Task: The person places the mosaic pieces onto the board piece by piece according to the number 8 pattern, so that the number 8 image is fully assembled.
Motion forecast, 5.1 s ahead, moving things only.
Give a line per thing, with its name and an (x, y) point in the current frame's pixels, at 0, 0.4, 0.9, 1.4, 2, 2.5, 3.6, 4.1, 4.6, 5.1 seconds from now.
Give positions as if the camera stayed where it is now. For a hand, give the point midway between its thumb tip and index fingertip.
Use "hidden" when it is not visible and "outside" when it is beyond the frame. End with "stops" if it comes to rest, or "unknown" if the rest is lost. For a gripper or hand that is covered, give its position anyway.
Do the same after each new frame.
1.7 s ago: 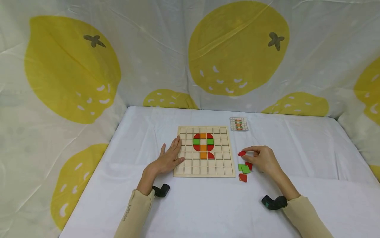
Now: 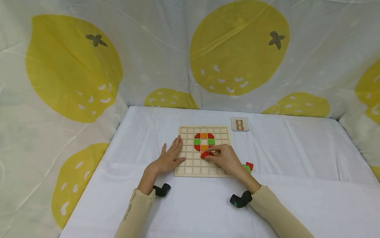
green square mosaic piece: (248, 169) (248, 169) (248, 169) (248, 169) (248, 169) (248, 169) (245, 164) (223, 161) (213, 162) (213, 163)
right hand: (199, 156) (194, 156) (192, 154) (193, 155) (219, 156) (241, 164) (241, 167) (219, 163) (209, 163) (209, 163)

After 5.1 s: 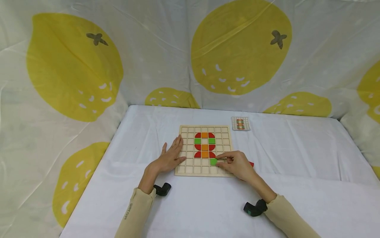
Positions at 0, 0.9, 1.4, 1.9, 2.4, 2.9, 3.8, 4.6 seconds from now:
red quarter-circle mosaic piece: (252, 164) (251, 165) (250, 165) (250, 162) (248, 159) (246, 158) (247, 158) (249, 160)
right hand: (210, 163) (231, 162) (246, 167) (248, 164) (243, 161) (239, 160) (241, 160) (243, 163)

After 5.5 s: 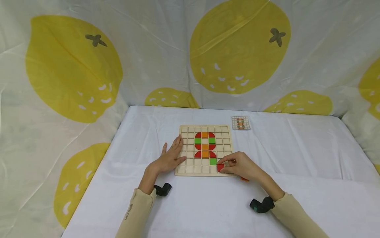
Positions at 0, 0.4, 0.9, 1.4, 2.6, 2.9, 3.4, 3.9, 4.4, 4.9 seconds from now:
red quarter-circle mosaic piece: hidden hidden hidden hidden (245, 174) (249, 170) (253, 169) stops
orange square mosaic piece: (245, 178) (245, 178) (245, 178) (245, 178) (245, 178) (245, 178) (245, 178) (244, 175) (230, 169) (206, 169)
right hand: (213, 169) (208, 171) (207, 171) (209, 169) (240, 176) (244, 173) (246, 174) (242, 178) (227, 171) (203, 171)

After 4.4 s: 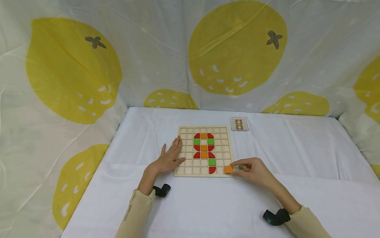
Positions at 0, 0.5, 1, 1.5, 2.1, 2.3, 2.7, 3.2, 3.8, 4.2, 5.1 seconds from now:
orange square mosaic piece: (229, 169) (205, 170) stops
green square mosaic piece: (241, 167) (241, 167) (241, 167) (241, 167) (242, 165) (241, 165) (239, 164) (238, 160) (209, 161) (199, 162) (197, 162)
right hand: (226, 172) (202, 172) (201, 172) (208, 170) (239, 167) (239, 167) (237, 166) (235, 163) (206, 163) (196, 163) (194, 162)

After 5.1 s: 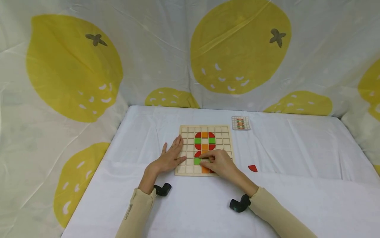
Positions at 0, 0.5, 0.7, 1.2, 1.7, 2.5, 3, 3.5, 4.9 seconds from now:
red quarter-circle mosaic piece: (253, 168) (253, 168) (253, 168) (252, 168) (250, 167) (206, 169) (199, 170) stops
right hand: (195, 161) (227, 162) (239, 165) (248, 170) (246, 169) (201, 171) (195, 172) stops

